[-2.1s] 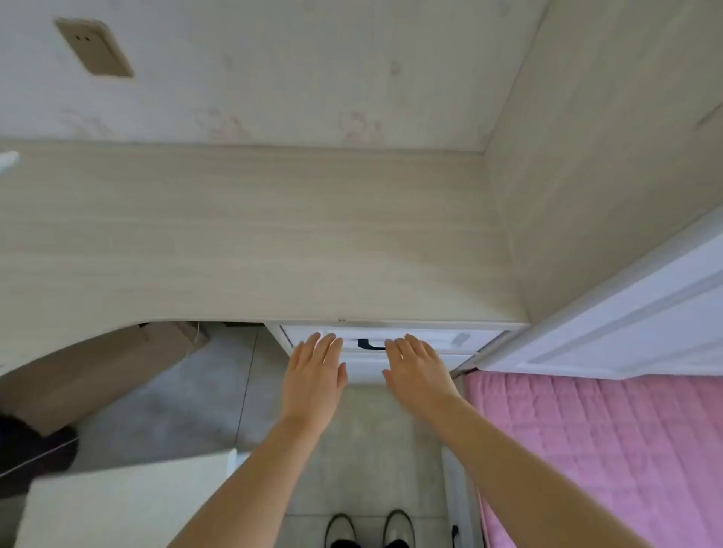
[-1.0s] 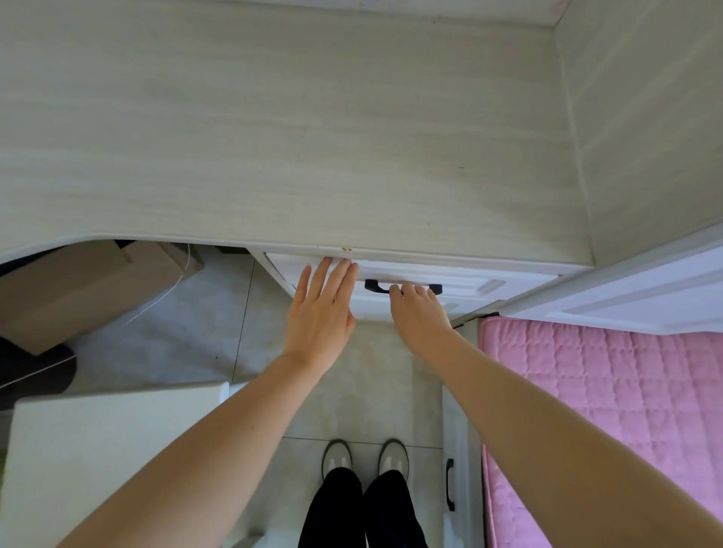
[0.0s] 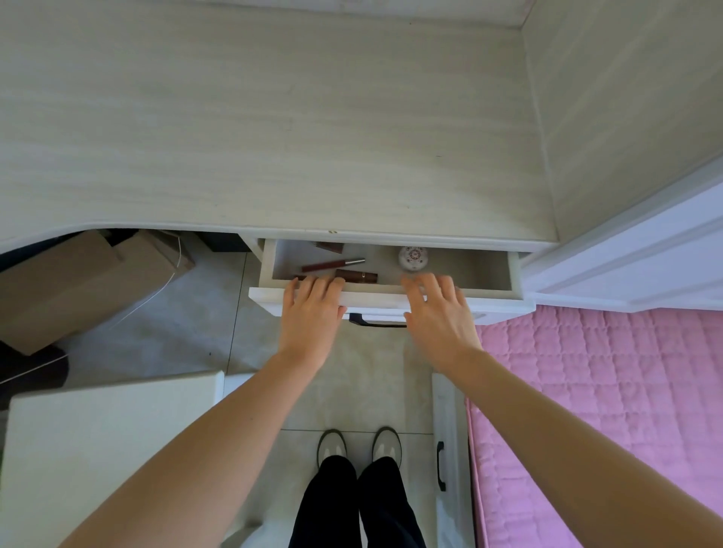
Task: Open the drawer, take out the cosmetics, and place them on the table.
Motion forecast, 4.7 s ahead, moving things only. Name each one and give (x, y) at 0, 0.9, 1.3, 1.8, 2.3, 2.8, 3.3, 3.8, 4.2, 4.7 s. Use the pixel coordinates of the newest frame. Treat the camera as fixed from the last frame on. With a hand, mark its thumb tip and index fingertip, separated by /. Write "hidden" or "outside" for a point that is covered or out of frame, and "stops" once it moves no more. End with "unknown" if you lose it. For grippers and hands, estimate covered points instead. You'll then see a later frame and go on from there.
white drawer with black handle: (391, 282) (391, 317) (390, 332) (389, 349) stops
round silver compact with ring: hidden (302, 306) (302, 306) (302, 306) (302, 306) (302, 306) (302, 306) (309, 306) (323, 307) (326, 289)
ornate pink and blue round compact: hidden (369, 316) (369, 316) (369, 316) (369, 316) (369, 316) (369, 316) (370, 316) (372, 318) (380, 303)
left hand: (337, 308)/(334, 284) (328, 384)/(330, 355) (325, 420)/(324, 389) (320, 473)/(321, 437) (335, 427)/(324, 412) (315, 344)/(321, 311) (311, 333)/(322, 277) (308, 323)/(322, 284) (338, 323)/(326, 277) (351, 316)/(327, 265)
right hand: (422, 317)/(412, 282) (436, 384)/(419, 347) (440, 431)/(425, 391) (436, 468)/(419, 426) (419, 425)/(410, 398) (395, 351)/(386, 326) (366, 333)/(371, 292) (366, 331)/(365, 290) (376, 335)/(367, 298) (375, 328)/(375, 276)

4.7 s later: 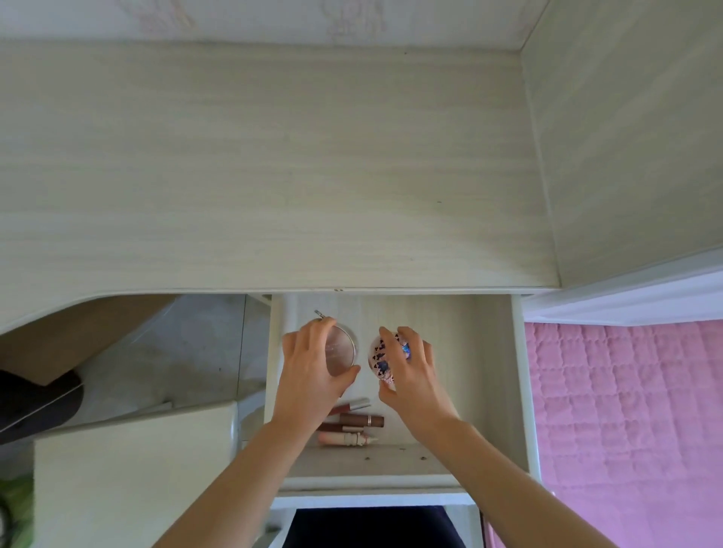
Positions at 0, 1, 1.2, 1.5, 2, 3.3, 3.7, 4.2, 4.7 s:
round silver compact with ring: (336, 347) (293, 205) (296, 203) (301, 207) (298, 202) (278, 150) stops
ornate pink and blue round compact: (389, 355) (358, 211) (353, 207) (353, 210) (355, 212) (333, 151) stops
left hand: (361, 371)/(335, 322) (312, 224)/(291, 171) (313, 219)/(293, 170) (320, 223)/(302, 177) (302, 223)/(300, 198) (290, 216)/(281, 177) (325, 319)/(330, 294) (339, 375)/(336, 354) (355, 379)/(329, 357)
right hand: (385, 379)/(382, 327) (353, 237)/(354, 178) (349, 228)/(350, 176) (352, 236)/(349, 193) (375, 251)/(349, 205) (350, 214)/(351, 173) (364, 323)/(361, 286) (396, 392)/(399, 355) (392, 400)/(416, 366)

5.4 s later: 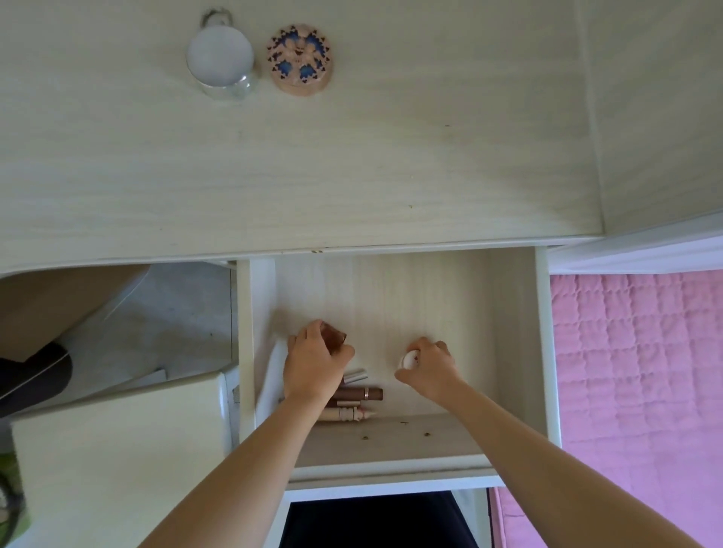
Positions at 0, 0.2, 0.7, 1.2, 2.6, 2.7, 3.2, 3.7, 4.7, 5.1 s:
square brown eyeshadow palette: (332, 338) (339, 338) (302, 291) (261, 200) (236, 147) (233, 136) (231, 119) stops
small white floral jar: (413, 360) (407, 349) (384, 291) (316, 177) (297, 132) (293, 123) (290, 113) stops
red lip gloss with silver cap: (352, 377) (352, 377) (352, 377) (352, 377) (352, 377) (352, 377) (352, 377) (352, 377) (352, 377) (339, 372)
left hand: (345, 347)/(332, 333) (353, 347)/(347, 335) (325, 305)/(309, 267) (260, 218)/(252, 167) (281, 201)/(248, 138) (279, 191)/(244, 127) (276, 173)/(242, 107) (264, 246)/(261, 215) (334, 373)/(339, 375) (326, 373)/(332, 370)
right hand: (400, 373)/(408, 351) (389, 359)/(404, 332) (365, 302)/(377, 263) (308, 205)/(304, 149) (314, 183)/(284, 122) (307, 171)/(281, 111) (294, 160)/(283, 87) (329, 227)/(334, 167) (368, 394)/(365, 379) (373, 394)/(368, 375)

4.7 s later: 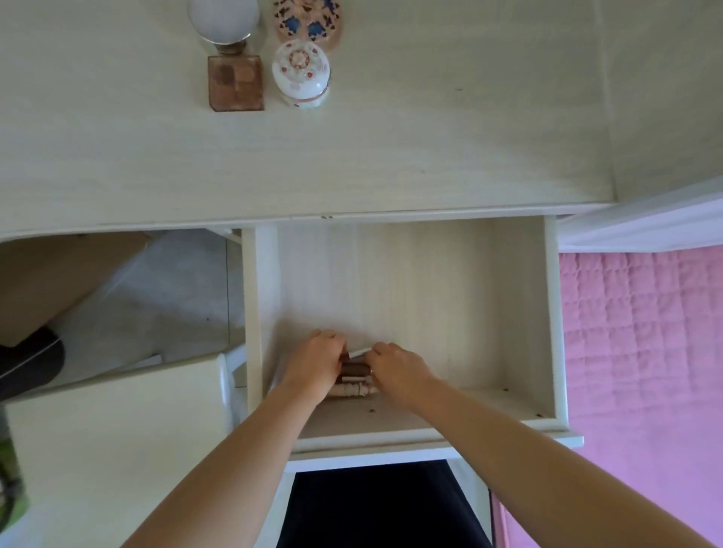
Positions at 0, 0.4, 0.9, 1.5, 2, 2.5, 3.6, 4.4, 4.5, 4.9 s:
red lip gloss with silver cap: (349, 355) (344, 350) (332, 337) (342, 364) (340, 353) (336, 330) (330, 260) (381, 64) (379, 57) (378, 49)
slim leopard-print cosmetic pen: (349, 379) (349, 379) (349, 379) (349, 379) (343, 366) (340, 337) (346, 291) (393, 81) (389, 76) (385, 69)
brown lipstick tube: (358, 368) (362, 368) (381, 360) (368, 380) (354, 386) (361, 387) (453, 296) (449, 50) (447, 37) (427, 20)
pale pink decorated cosmetic tube: (350, 390) (350, 390) (350, 390) (350, 390) (341, 393) (353, 399) (427, 293) (428, 66) (430, 58) (414, 48)
left hand: (339, 350)/(344, 352) (331, 350)/(337, 348) (330, 353)/(329, 351) (332, 368)/(330, 370) (332, 360)/(331, 362) (337, 344)/(330, 339) (338, 262)/(363, 279) (388, 56)/(390, 48) (387, 50)/(386, 40) (380, 42)/(376, 35)
right hand: (374, 370)/(370, 356) (378, 371)/(373, 352) (390, 373)/(385, 361) (367, 388)/(366, 384) (351, 391)/(356, 386) (351, 398)/(365, 404) (408, 280)/(405, 285) (417, 59)/(415, 65) (418, 50)/(420, 55) (407, 21)/(408, 52)

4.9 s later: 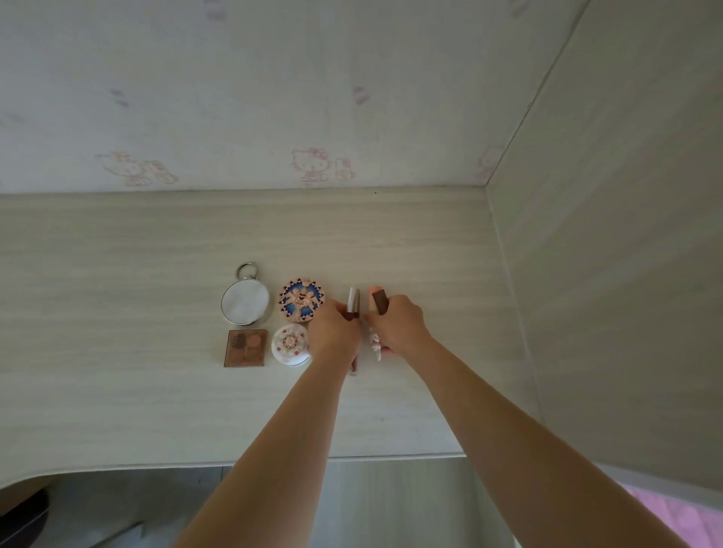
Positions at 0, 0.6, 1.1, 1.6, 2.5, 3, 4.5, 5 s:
white drawer with black handle: (378, 505) (378, 505) (378, 505) (378, 505) (378, 505) (378, 505) (382, 506) (384, 485)
left hand: (351, 317)/(350, 309) (349, 316)/(349, 311) (345, 316)/(346, 315) (346, 322)/(347, 319) outside/(307, 526) outside outside outside
right hand: (369, 308)/(373, 321) (381, 299)/(383, 311) (385, 300)/(398, 316) (394, 315)/(404, 312) outside/(411, 514) outside outside outside

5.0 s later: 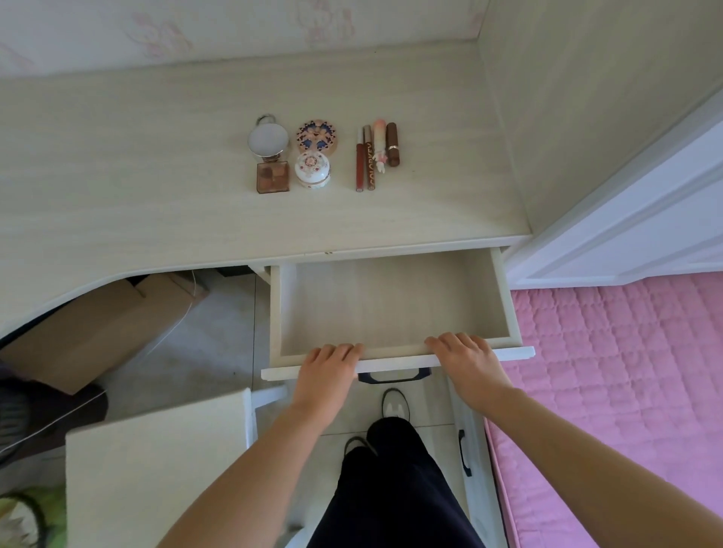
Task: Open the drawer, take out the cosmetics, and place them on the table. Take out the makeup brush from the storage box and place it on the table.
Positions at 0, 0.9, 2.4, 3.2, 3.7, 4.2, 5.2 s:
white drawer with black handle: (395, 316) (389, 293) (386, 285) (386, 272) (386, 266) (379, 268) (379, 268)
left hand: (347, 368)/(360, 338) (345, 315)/(350, 290) (338, 282)/(336, 286) (332, 281)/(325, 275) (290, 255)/(324, 259) (323, 266)/(336, 265) outside/(503, 542)
right hand: (462, 369)/(428, 336) (453, 313)/(425, 279) (443, 275)/(443, 275) (456, 283)/(446, 260) (459, 265)/(451, 243) (448, 268)/(445, 263) outside

